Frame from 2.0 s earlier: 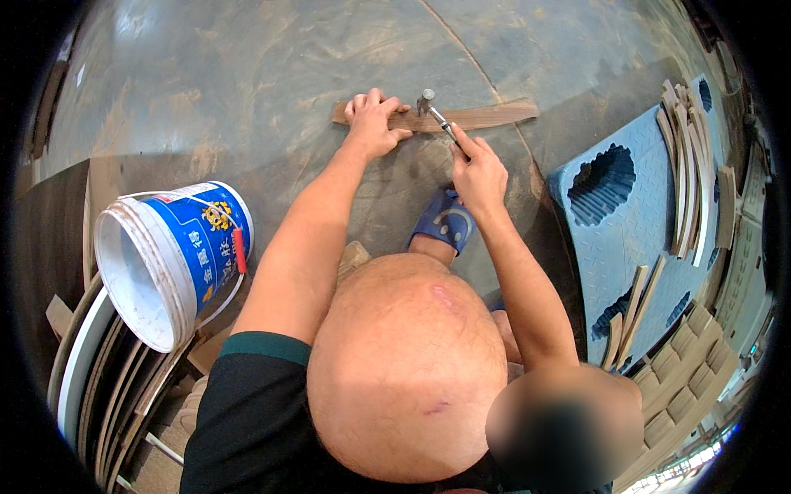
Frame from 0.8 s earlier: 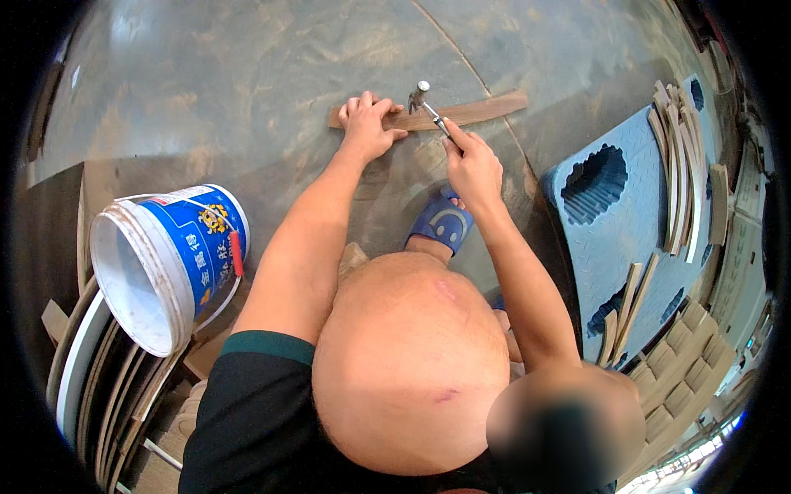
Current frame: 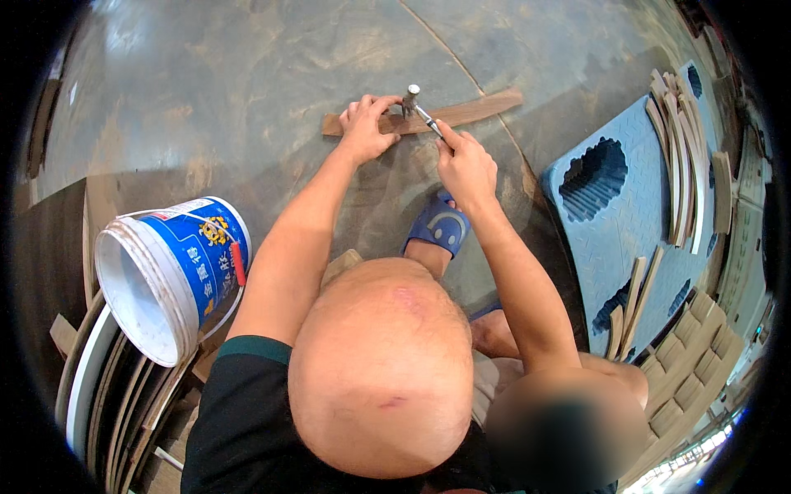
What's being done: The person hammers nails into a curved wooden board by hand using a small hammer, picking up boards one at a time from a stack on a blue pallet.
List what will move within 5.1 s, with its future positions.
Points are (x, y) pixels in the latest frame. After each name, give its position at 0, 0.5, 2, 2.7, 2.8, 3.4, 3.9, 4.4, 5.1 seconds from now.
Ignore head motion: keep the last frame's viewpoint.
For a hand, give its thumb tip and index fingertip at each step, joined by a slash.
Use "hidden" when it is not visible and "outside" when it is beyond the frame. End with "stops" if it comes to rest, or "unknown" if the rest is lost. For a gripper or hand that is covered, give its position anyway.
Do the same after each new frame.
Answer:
small claw hammer: (430, 122) (434, 123) (430, 117) (431, 117) (432, 118) (462, 138) (433, 114) stops
right hand: (442, 143)/(440, 124) (443, 143)/(442, 125) (441, 136)/(440, 118) (442, 138)/(442, 119) (443, 137)/(443, 119) (470, 157)/(469, 136) (443, 137)/(444, 116) stops

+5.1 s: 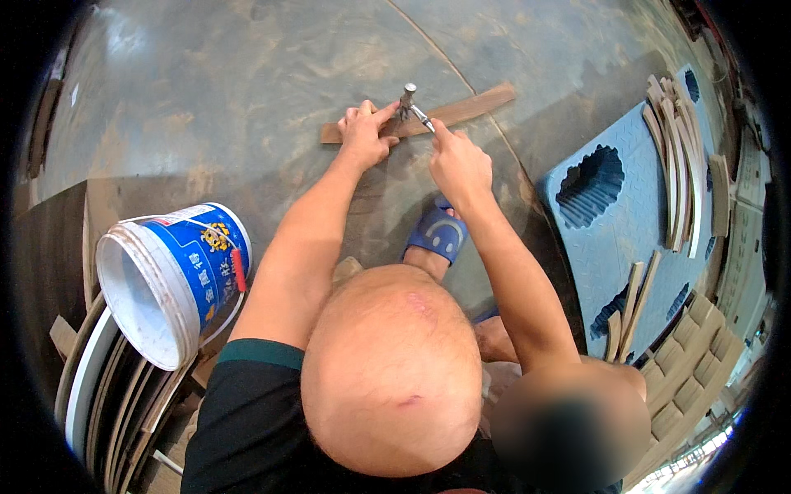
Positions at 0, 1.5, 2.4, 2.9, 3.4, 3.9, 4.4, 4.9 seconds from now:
small claw hammer: (426, 122) (459, 127) (482, 156) (461, 145) (476, 136) (442, 154) (416, 175) (460, 143)
curved wooden board: (419, 122) (434, 143) (442, 157) (437, 132) (430, 134) (425, 134) (434, 127) (431, 128)
left hand: (394, 142)/(398, 107) (384, 152)/(391, 126) (395, 180)/(391, 155) (394, 166)/(394, 138) (388, 168)/(384, 138) (381, 167)/(370, 142) stops
right hand: (439, 145)/(439, 124) (471, 143)/(464, 130) (481, 160)/(480, 147) (461, 166)/(463, 154) (479, 154)/(482, 143) (447, 173)/(448, 161) (443, 199)/(431, 175) (467, 164)/(458, 161)

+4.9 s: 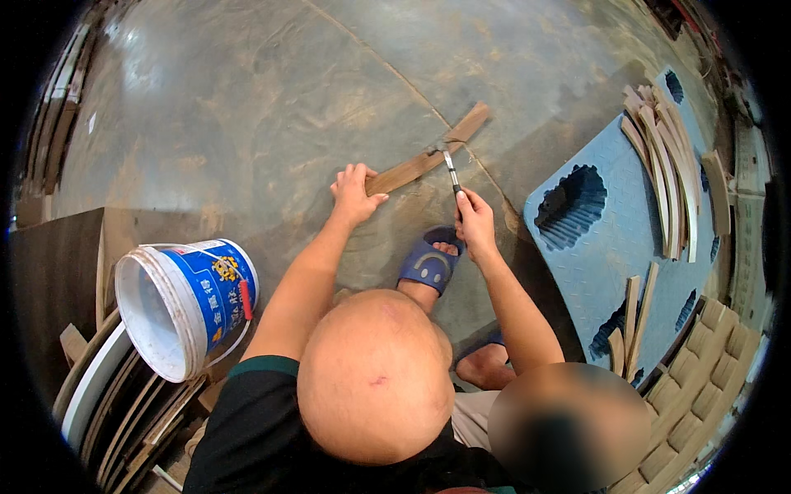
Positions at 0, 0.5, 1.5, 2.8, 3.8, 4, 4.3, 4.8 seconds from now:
small claw hammer: (452, 174) (463, 183) (414, 203) (441, 181) (421, 198) (398, 214) (467, 175) (472, 163)
left hand: (383, 197)/(372, 175) (385, 198)/(373, 175) (383, 198)/(374, 174) (375, 199)/(370, 176) (375, 201)/(370, 177) (366, 201)/(367, 177) (374, 201)/(371, 178) (374, 201)/(367, 178)
right hand: (460, 193)/(453, 192) (456, 201)/(443, 204) (438, 220)/(428, 202) (452, 206)/(450, 185) (441, 219)/(438, 201) (423, 231)/(415, 212) (470, 195)/(470, 175) (472, 175)/(463, 177)

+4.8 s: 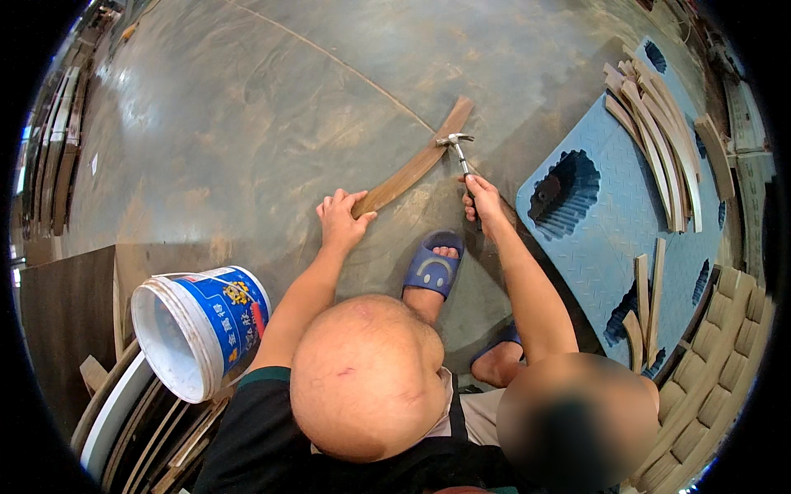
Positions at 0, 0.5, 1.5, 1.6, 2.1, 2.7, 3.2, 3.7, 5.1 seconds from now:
small claw hammer: (463, 165) (409, 211) (453, 165) (464, 164) (437, 188) (485, 176) (425, 189) (490, 147) (410, 171)
curved wooden board: (419, 164) (421, 164) (417, 168) (431, 164) (423, 168) (428, 164) (419, 167) (413, 155) (396, 145)
right hand: (465, 178)/(457, 181) (429, 225)/(423, 208) (457, 179)/(452, 182) (468, 179)/(464, 178) (448, 203)/(450, 192) (481, 200)/(488, 179) (435, 210)/(434, 192) (500, 176)/(500, 152) (426, 189)/(421, 170)

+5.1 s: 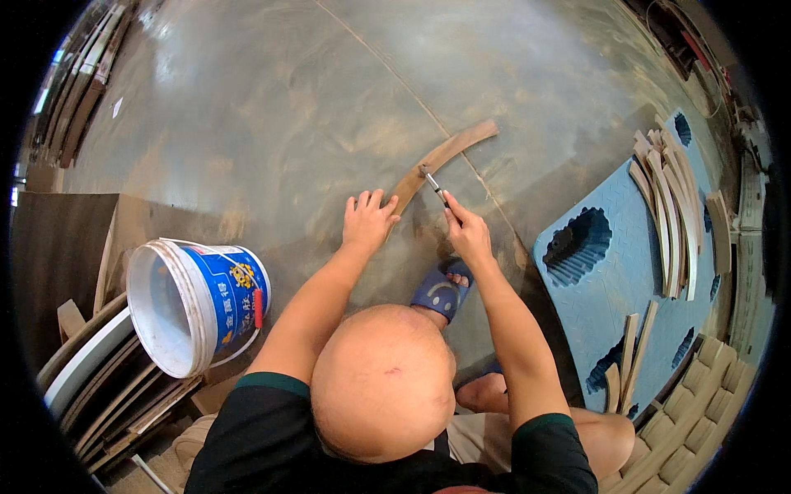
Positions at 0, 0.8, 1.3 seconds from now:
small claw hammer: (439, 191) (487, 197) (479, 212)
curved wooden board: (429, 163) (415, 179) (408, 173)
left hand: (397, 217)/(394, 198) (378, 239)/(371, 213) (370, 227)/(356, 207)
right hand: (450, 211)/(449, 192) (487, 218)/(494, 200) (480, 234)/(488, 218)

